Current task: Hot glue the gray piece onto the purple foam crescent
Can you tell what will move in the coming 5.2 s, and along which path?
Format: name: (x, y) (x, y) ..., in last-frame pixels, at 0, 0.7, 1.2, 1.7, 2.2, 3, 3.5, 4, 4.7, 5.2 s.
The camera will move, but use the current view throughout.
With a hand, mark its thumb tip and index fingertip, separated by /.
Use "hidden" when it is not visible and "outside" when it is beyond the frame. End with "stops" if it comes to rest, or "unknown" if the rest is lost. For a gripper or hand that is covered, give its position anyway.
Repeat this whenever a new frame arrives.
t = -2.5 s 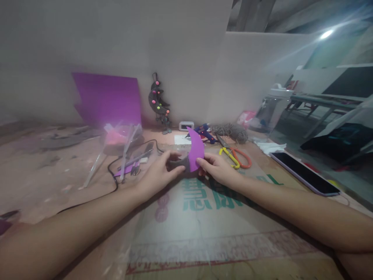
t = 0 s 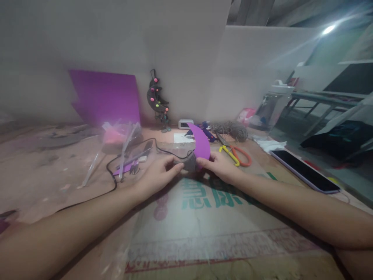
purple foam crescent with gray wrapping: (199, 152) (203, 154) (201, 151) (199, 150) (195, 147) (195, 148) (199, 152) (201, 153) (204, 156) (198, 163)
left hand: (184, 165)/(183, 170) (185, 169)/(183, 174) (183, 165)/(182, 169) (184, 165)/(182, 170) (179, 158)/(177, 166) (180, 159)/(179, 166) (184, 166)/(180, 171) (184, 168)/(182, 173) (186, 172)/(183, 176) (184, 169)/(187, 154)

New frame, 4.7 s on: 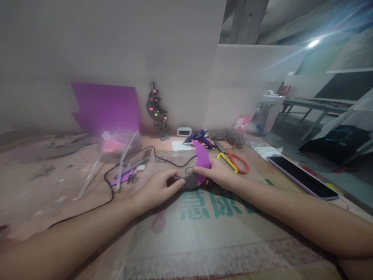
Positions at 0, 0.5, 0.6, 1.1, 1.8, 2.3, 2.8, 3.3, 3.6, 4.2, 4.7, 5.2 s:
purple foam crescent with gray wrapping: (201, 164) (196, 171) (195, 172) (195, 170) (194, 162) (193, 160) (194, 163) (193, 164) (193, 163) (199, 164) (198, 180) (197, 180)
blue hot glue gun: (199, 136) (199, 136) (199, 136) (199, 136) (199, 136) (199, 136) (200, 136) (207, 126) (228, 129) (230, 154) (215, 176) (213, 174)
left hand: (184, 181)/(181, 185) (182, 178)/(184, 162) (182, 180)/(187, 165) (181, 177)/(184, 169) (180, 172)/(180, 174) (179, 174)/(180, 174) (179, 175)/(181, 175) (181, 175)/(180, 174) (181, 174)/(179, 173) (181, 178)/(183, 177) (183, 180)/(185, 163) (184, 180)/(179, 180)
right hand: (191, 171)/(198, 174) (193, 168)/(192, 169) (192, 170)/(190, 170) (192, 169)/(190, 168) (208, 145)/(205, 146) (216, 146)/(214, 140) (202, 141)/(202, 137) (205, 135)/(205, 133) (217, 140)/(215, 143) (218, 161)/(211, 162) (209, 182)/(201, 179) (207, 182)/(202, 180)

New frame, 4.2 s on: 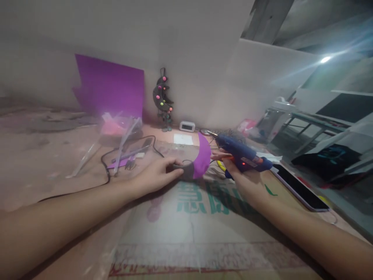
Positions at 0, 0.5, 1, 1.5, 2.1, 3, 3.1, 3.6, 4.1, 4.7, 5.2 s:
purple foam crescent with gray wrapping: (202, 159) (199, 176) (198, 175) (193, 159) (193, 153) stops
blue hot glue gun: (241, 152) (224, 173) (220, 171) (220, 167) (217, 169) (215, 171) stops
left hand: (182, 171)/(184, 171) (184, 173)/(188, 156) (185, 174)/(180, 172) (184, 168)/(180, 171) (182, 165)/(179, 167) stops
right hand: (223, 159)/(215, 160) (211, 178)/(203, 175) (209, 179)/(203, 175) (211, 171)/(208, 167) (210, 175)/(212, 174) (210, 177)/(216, 179) (209, 177)/(215, 179) (209, 176)/(215, 179) (208, 177)/(217, 180) (210, 177)/(217, 180) (210, 180)/(211, 175)

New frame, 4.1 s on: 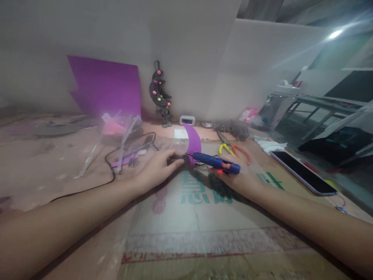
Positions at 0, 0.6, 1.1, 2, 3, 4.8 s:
purple foam crescent with gray wrapping: (194, 145) (194, 146) (195, 145) (194, 146) (193, 146) (199, 154)
right hand: (210, 169)/(219, 171) (211, 168)/(219, 171) (211, 171)/(212, 166) stops

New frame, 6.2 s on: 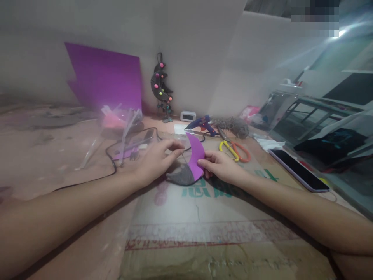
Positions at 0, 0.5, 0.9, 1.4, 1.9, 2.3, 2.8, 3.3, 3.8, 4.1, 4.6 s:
purple foam crescent with gray wrapping: (195, 162) (193, 164) (201, 149) (203, 146) (205, 148) (201, 153) (198, 157) (202, 150) (207, 147) stops
left hand: (182, 149)/(182, 149) (184, 151)/(183, 151) (175, 141)/(181, 146) (187, 158)/(184, 162) (188, 159)/(186, 159) (188, 161)/(192, 158) (186, 159)/(183, 165) (184, 152)/(187, 150) (187, 159)/(184, 160) (187, 161)/(185, 161) (187, 158)/(185, 158)
right hand: (196, 163)/(200, 167) (194, 166)/(199, 170) (201, 151)/(202, 151) (196, 160)/(198, 162) (197, 158)/(201, 167) (195, 163)/(200, 170) (193, 167)/(198, 174) (196, 161)/(200, 166) (199, 156)/(201, 161) (198, 158)/(200, 162) (198, 159)/(198, 162)

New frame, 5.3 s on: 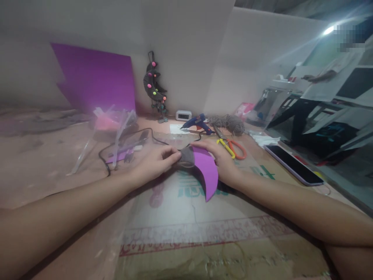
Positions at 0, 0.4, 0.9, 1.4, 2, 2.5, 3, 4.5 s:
purple foam crescent with gray wrapping: (203, 164) (198, 155) (200, 151) (201, 146) (196, 156) (184, 134) (177, 127) (182, 134)
left hand: (181, 154)/(178, 162) (177, 150)/(178, 150) (180, 153)/(181, 146) (181, 153)/(182, 151) (179, 151)/(176, 160) (170, 141)/(169, 141) (164, 138)/(164, 138) (172, 140)/(168, 143)
right hand: (198, 157)/(190, 147) (199, 150)/(194, 150) (201, 148)/(197, 148) (206, 140)/(202, 145) (196, 151)/(194, 156) (201, 145)/(195, 154) (213, 174)/(210, 166) (242, 134)/(247, 135)

